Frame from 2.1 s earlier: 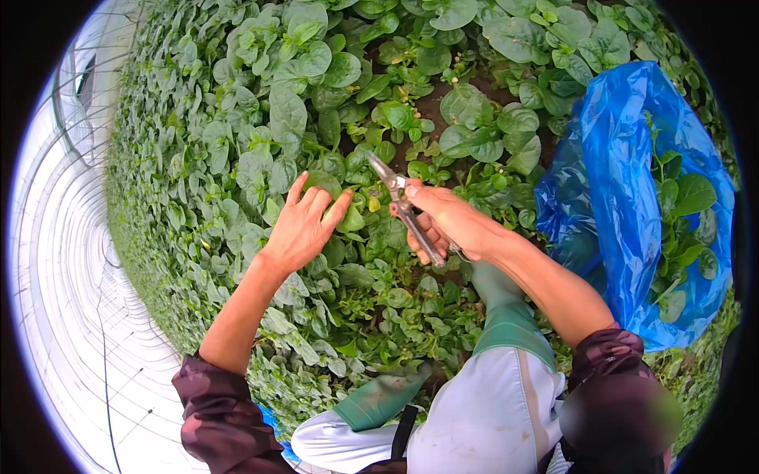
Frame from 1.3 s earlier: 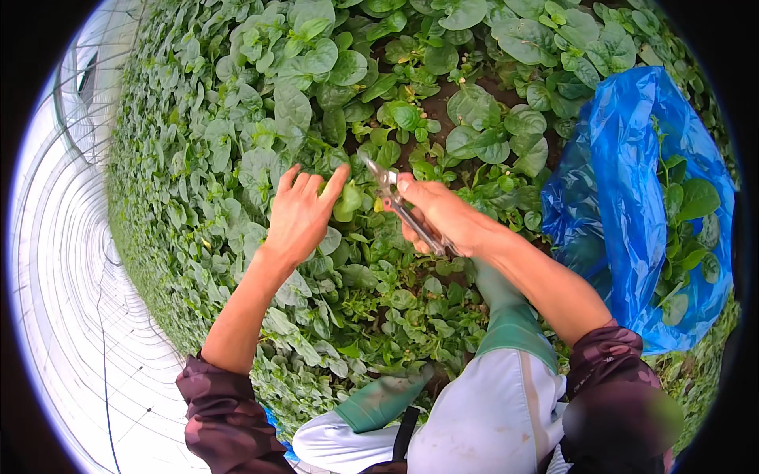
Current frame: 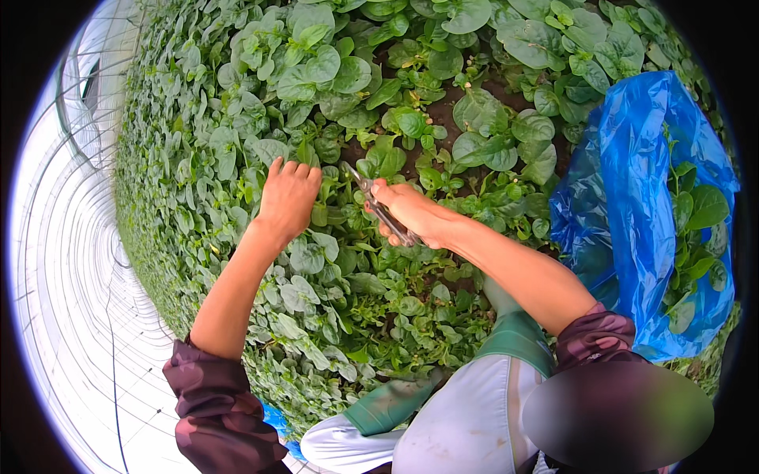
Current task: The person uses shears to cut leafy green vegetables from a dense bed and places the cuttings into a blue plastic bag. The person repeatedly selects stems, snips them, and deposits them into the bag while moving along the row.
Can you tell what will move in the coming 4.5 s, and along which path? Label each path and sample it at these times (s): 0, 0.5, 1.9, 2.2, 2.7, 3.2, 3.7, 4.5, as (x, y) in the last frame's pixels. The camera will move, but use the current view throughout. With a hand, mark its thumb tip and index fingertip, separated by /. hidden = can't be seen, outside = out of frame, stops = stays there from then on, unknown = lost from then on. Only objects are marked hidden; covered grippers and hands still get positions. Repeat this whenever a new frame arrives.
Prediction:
metal pruning shears: (374, 199) (365, 217) (356, 235) (335, 220) (321, 213) (317, 217) (308, 219) (348, 227)
bunch of leafy greens: (311, 190) (310, 201) (310, 237) (296, 233) (286, 225) (284, 235) (275, 217) (253, 239)
left hand: (297, 197)/(308, 179) (296, 206)/(304, 189) (298, 255)/(301, 236) (287, 252)/(281, 194) (278, 237)/(266, 204) (278, 256)/(265, 217) (269, 234)/(271, 178) (271, 271)/(248, 230)
right hand: (375, 183)/(374, 215) (361, 196)/(369, 228) (348, 211)/(354, 240) (331, 199)/(340, 232) (308, 196)/(325, 222) (308, 199)/(325, 227) (291, 193)/(312, 223) (350, 219)/(352, 239)

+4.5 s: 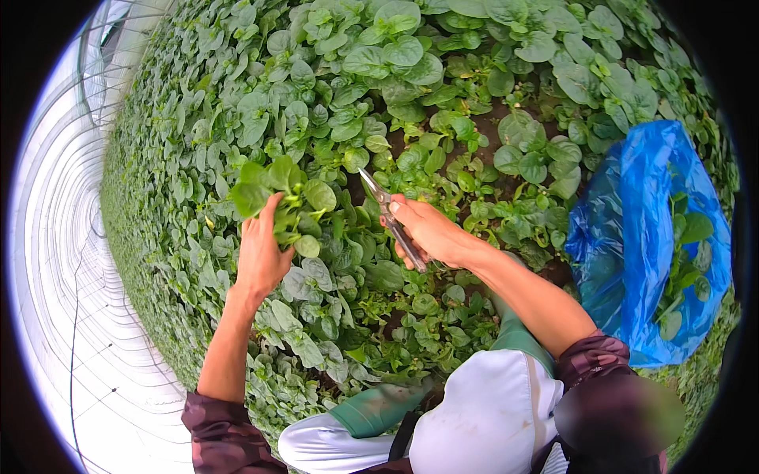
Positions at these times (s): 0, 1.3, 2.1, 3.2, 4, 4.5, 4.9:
metal pruning shears: (388, 210) (421, 234) (405, 227) (420, 259) (412, 260) (413, 281) (428, 288)
bunch of leafy greens: (285, 201) (671, 248) (658, 284) stops
bunch of leafy greens: hidden hidden (364, 206) (369, 212) (370, 218) (366, 243) (316, 275)
left hand: (288, 244)/(277, 193) (632, 273)/(661, 254) (366, 236)/(358, 216) (377, 239)/(376, 234) (372, 239)/(370, 236) (358, 247)/(358, 249) (311, 270)/(317, 265)
right hand: (395, 201)/(387, 224) (429, 255)/(430, 265) (412, 211)/(409, 239) (415, 243)/(437, 272) (403, 242)/(414, 267) (420, 266)/(420, 295) (433, 273)/(429, 298)

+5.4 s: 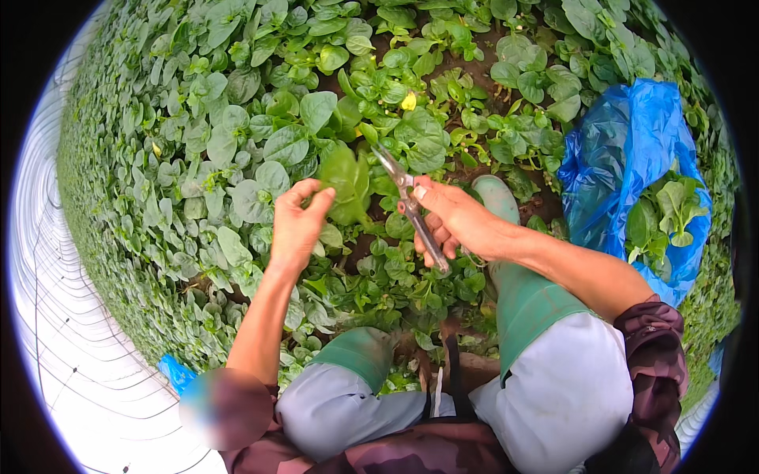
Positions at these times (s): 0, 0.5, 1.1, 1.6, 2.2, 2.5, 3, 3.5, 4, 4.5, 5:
metal pruning shears: (407, 194) (414, 161) (441, 114) (364, 165) (361, 167) (355, 163) (351, 160) (359, 168) (339, 153) (323, 142) (307, 152)
bunch of leafy greens: (323, 219) (329, 230) (278, 170) (252, 171) (262, 177) (265, 174) (267, 174) (267, 172) (260, 169) (258, 162) (225, 171)
large green leaf: (345, 184) (377, 202) (411, 171) hidden hidden hidden hidden hidden hidden hidden hidden
left hand: (330, 191)/(333, 186) (352, 203)/(349, 168) (332, 163)/(333, 130) (290, 159)/(301, 121) (305, 172)/(300, 157) (322, 172)/(296, 154) (307, 175)/(296, 155) (304, 171)/(291, 158) (283, 172)/(267, 136) (278, 168)/(273, 148) (237, 184)/(231, 173)
right hand: (415, 187)/(404, 210) (420, 170)/(407, 183) (455, 113)/(430, 134) (365, 141)/(370, 177) (356, 145)/(368, 180) (346, 144)/(366, 172) (341, 144)/(364, 171) (354, 152)/(378, 184) (337, 134)/(353, 168) (321, 125)/(334, 159) (303, 128)/(312, 166)

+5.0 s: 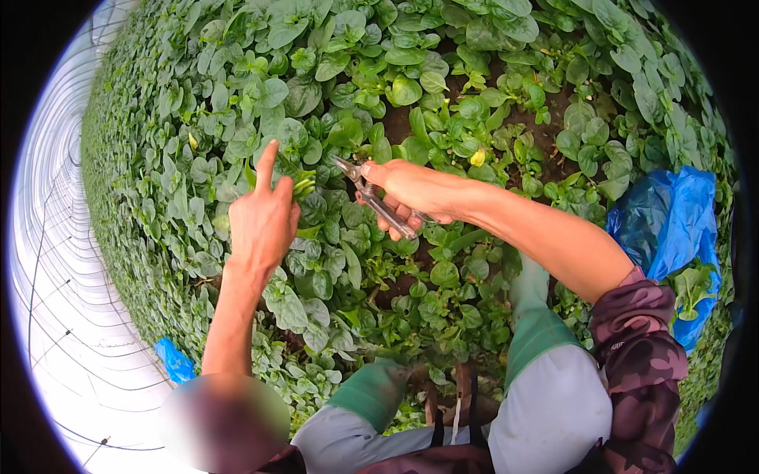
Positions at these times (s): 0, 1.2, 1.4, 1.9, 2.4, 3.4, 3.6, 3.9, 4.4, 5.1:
metal pruning shears: (366, 190) (333, 169) (350, 164) (334, 194) (332, 188) (338, 205) (339, 207) (335, 195) (317, 182) (383, 212)
bunch of leafy greens: (275, 192) (258, 165) (277, 169) (275, 178) (271, 187) (276, 209) (275, 216) (273, 218) (266, 189) hidden
left hand: (285, 206)/(281, 194) (287, 166)/(307, 132) (279, 190)/(286, 156) (277, 201)/(278, 176) (276, 212)/(270, 187) (283, 230)/(295, 206) (284, 238)/(295, 210) (288, 237)/(290, 212) (281, 199)/(278, 163) (658, 270)/(731, 268)
right hand: (368, 165)/(369, 204) (334, 146)/(335, 179) (349, 144)/(346, 176) (326, 173)/(349, 214) (324, 170)/(341, 196) (332, 189)/(355, 220) (333, 189)/(351, 217) (329, 174)/(346, 208) (311, 172)/(339, 198) (416, 240)/(424, 268)

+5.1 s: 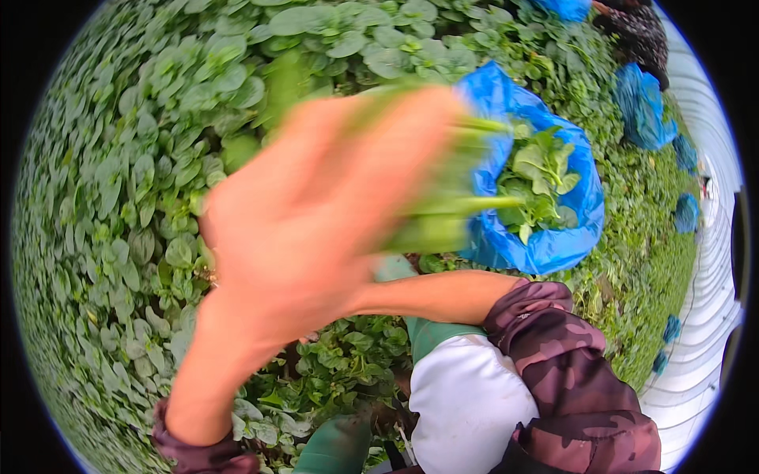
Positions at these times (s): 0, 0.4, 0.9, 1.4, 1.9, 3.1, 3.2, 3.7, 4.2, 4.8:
metal pruning shears: (236, 301) (273, 298) (266, 307) (304, 331) (235, 337) (224, 338) (223, 332) (221, 328) (230, 340) (215, 347)
blue plastic bag: (534, 175) (534, 175) (498, 197) (464, 174) stops
bunch of leafy greens: (421, 172) (532, 170) (496, 174) (496, 174) (496, 174) (496, 174) (496, 174) hidden hidden hidden
bunch of leafy greens: hidden hidden hidden (196, 344) (202, 365) (200, 369) (198, 363) (202, 365) (204, 363) (203, 384)
left hand: (368, 200)/(414, 118) (496, 203)/(513, 169) (454, 213)/(455, 204) (286, 264)/(270, 241) (220, 360)/(203, 347) (208, 364)/(201, 357) (206, 356)/(201, 348) (208, 359)/(205, 346) (203, 352)/(200, 339) (208, 382)/(201, 368)
right hand: (257, 307)/(284, 326) (292, 326)/(308, 337) (315, 334)/(317, 333) (289, 310)/(301, 328) (225, 327)/(254, 340) (210, 321)/(235, 339) (209, 319)/(232, 338) (215, 319)/(234, 336) (214, 329)/(242, 344) (203, 338)/(227, 352)

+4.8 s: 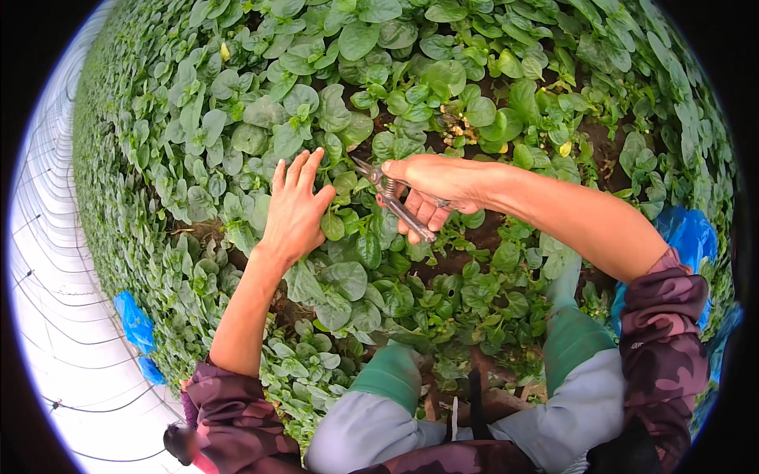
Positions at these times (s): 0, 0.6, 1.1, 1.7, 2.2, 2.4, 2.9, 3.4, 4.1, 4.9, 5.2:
metal pruning shears: (388, 192) (392, 185) (420, 213) (413, 255) (400, 238) (411, 237) (393, 224) (381, 211) (453, 206) (502, 241) (458, 263)
bunch of leafy greens: (323, 216) (308, 214) (355, 288) (350, 270) (347, 263) (350, 261) (338, 258) (333, 243) (322, 249) (416, 286) (409, 321)
left hand: (313, 215)/(324, 197) (309, 212)/(304, 193) (344, 283)/(346, 238) (334, 279)/(344, 234) (335, 264)/(347, 208) (339, 260)/(348, 219) (331, 248)/(336, 225) (328, 240)/(332, 215) (309, 252)/(318, 219) (396, 286)/(418, 228) (392, 314)/(412, 262)
right hand: (389, 172)/(391, 206) (397, 165)/(395, 201) (429, 189)/(422, 231) (419, 232)/(425, 265) (398, 215)/(410, 251) (399, 214)/(421, 247) (384, 201)/(406, 234) (369, 194)/(396, 218) (453, 182)/(465, 219) (517, 221)/(502, 258) (465, 241)/(465, 279)

